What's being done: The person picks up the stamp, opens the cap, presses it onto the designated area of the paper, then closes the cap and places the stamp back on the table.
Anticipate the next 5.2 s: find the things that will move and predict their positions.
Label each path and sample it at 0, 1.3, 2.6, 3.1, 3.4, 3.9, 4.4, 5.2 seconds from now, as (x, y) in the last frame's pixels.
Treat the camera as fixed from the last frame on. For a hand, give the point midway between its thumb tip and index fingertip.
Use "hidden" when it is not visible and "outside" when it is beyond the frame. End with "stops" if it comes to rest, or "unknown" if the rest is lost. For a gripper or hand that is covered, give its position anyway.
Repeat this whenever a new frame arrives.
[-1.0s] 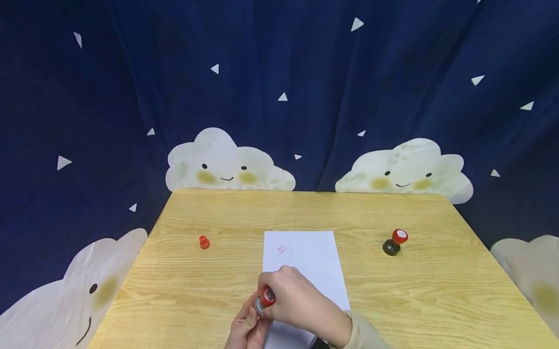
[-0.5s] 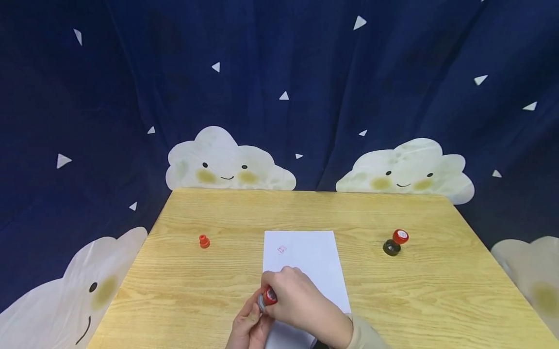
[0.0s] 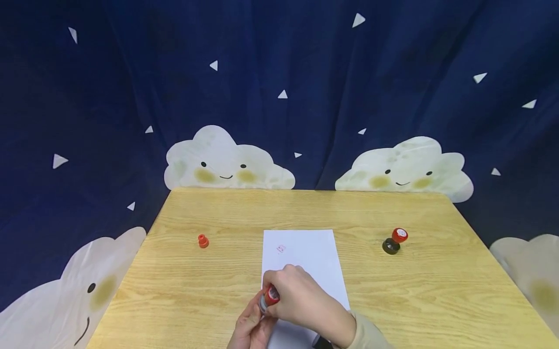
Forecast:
red and grey stamp: (271, 296) (301, 235) (298, 242) (297, 244) stops
right hand: (271, 304) (301, 238) (299, 244) (302, 242) (302, 242) (300, 243) (302, 242) (303, 238)

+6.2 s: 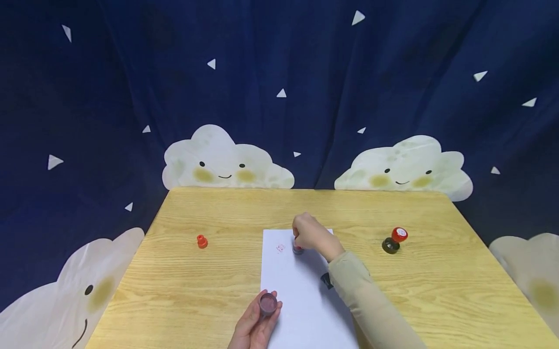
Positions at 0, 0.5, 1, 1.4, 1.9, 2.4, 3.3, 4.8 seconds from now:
red and grey stamp: (298, 247) (297, 248) (297, 246) (299, 245) (303, 237) (294, 250) (277, 282) (275, 291)
left hand: (265, 298) (265, 298) (264, 298) (265, 298) (268, 299) (269, 294) (272, 288) (268, 291)
right hand: (302, 239) (301, 240) (303, 239) (303, 239) (306, 234) (300, 248) (281, 278) (276, 291)

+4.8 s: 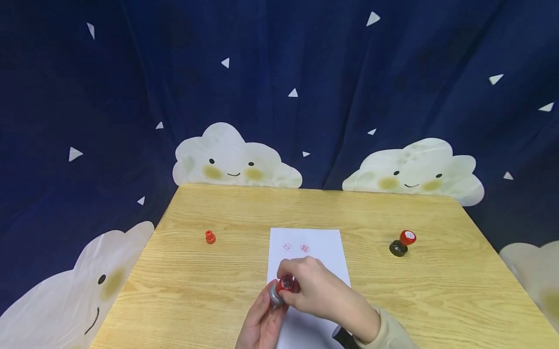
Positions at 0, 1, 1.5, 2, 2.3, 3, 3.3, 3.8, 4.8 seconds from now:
red and grey stamp: (283, 288) (284, 288) (285, 288) (286, 287) (285, 290) (295, 281) (311, 268) (347, 246) (360, 239)
grey stamp cap: (275, 298) (276, 296) (277, 296) (278, 295) (278, 294) (289, 284) (306, 271) (343, 251) hidden
right hand: (283, 288) (282, 292) (284, 292) (285, 290) (282, 295) (292, 284) (309, 271) (348, 250) (365, 245)

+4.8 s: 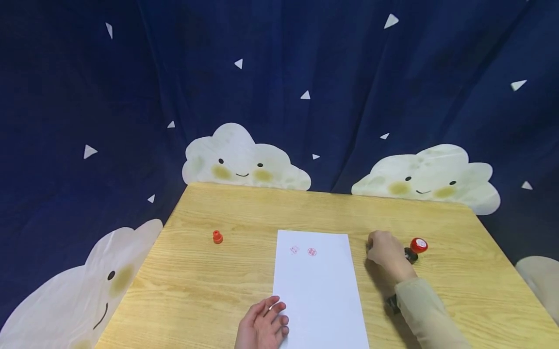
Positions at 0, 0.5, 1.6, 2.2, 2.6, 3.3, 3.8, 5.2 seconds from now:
left hand: (276, 298) (275, 301) (271, 296) (242, 269) (218, 260) (204, 256) (200, 250) (207, 248)
right hand: (374, 251) (374, 252) (345, 228) (300, 218) (266, 214) (220, 224) (219, 234) (218, 242)

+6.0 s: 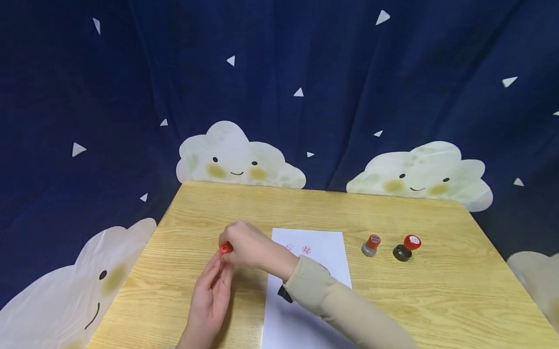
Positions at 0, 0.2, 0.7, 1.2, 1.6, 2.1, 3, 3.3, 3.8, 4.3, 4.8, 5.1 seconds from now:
small red stamp: (226, 248) (233, 254) (250, 273) (258, 288) (264, 301) (271, 309) (275, 304) (286, 288) (320, 248) (324, 245) (321, 248) hidden
red stamp cap: (223, 252) (228, 259) (243, 280) (252, 294) (258, 305) (265, 312) stops
left hand: (224, 254) (230, 260) (245, 279) (256, 292) (263, 302) (269, 310) (272, 309) (270, 307) stops
right hand: (230, 254) (234, 262) (249, 280) (257, 294) (266, 306) (271, 312) (272, 309) (283, 291) (319, 250) (328, 248) stops

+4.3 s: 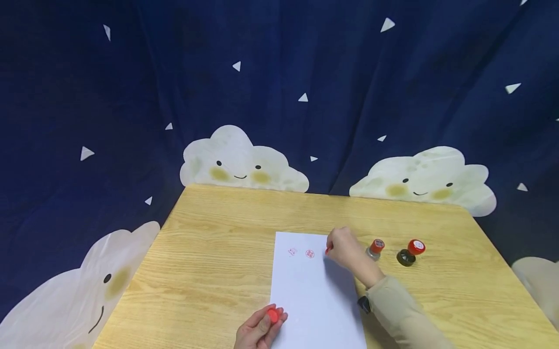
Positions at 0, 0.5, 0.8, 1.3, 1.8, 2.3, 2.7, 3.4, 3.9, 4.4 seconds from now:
red stamp cap: (273, 316) (273, 315) (273, 316) (283, 321) stops
left hand: (275, 309) (275, 309) (275, 307) (286, 313) stops

